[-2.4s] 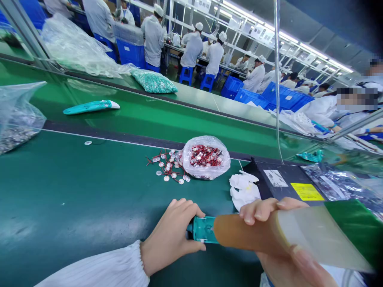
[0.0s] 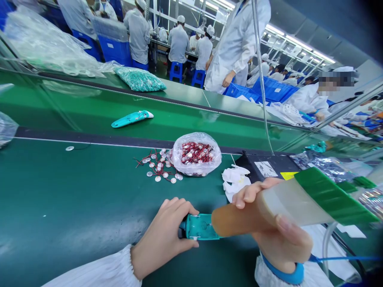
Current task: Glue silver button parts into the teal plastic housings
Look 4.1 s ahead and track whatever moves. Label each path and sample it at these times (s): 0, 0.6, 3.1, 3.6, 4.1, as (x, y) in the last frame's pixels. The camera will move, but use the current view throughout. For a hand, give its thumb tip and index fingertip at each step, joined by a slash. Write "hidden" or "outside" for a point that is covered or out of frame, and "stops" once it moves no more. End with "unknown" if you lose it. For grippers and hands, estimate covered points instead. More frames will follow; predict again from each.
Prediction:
teal plastic housing: (205, 227) (205, 226) (199, 220) stops
amber glue syringe: (266, 210) (268, 211) hidden hidden (273, 160)
left hand: (196, 246)/(195, 223) (196, 245)/(195, 223) (134, 260)/(138, 215) unknown

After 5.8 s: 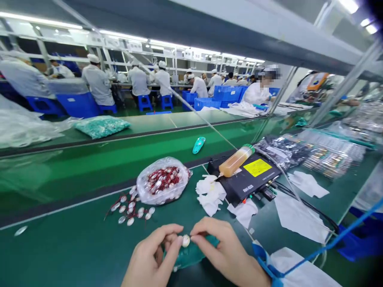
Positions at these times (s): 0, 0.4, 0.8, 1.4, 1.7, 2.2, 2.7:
silver button part: (186, 241) (189, 253) stops
right hand: (196, 239)/(193, 244) (201, 243)/(198, 252) (198, 246)/(194, 255) (198, 245)/(191, 248) (199, 252)/(190, 260) (200, 251)/(190, 257) (201, 249)/(190, 258)

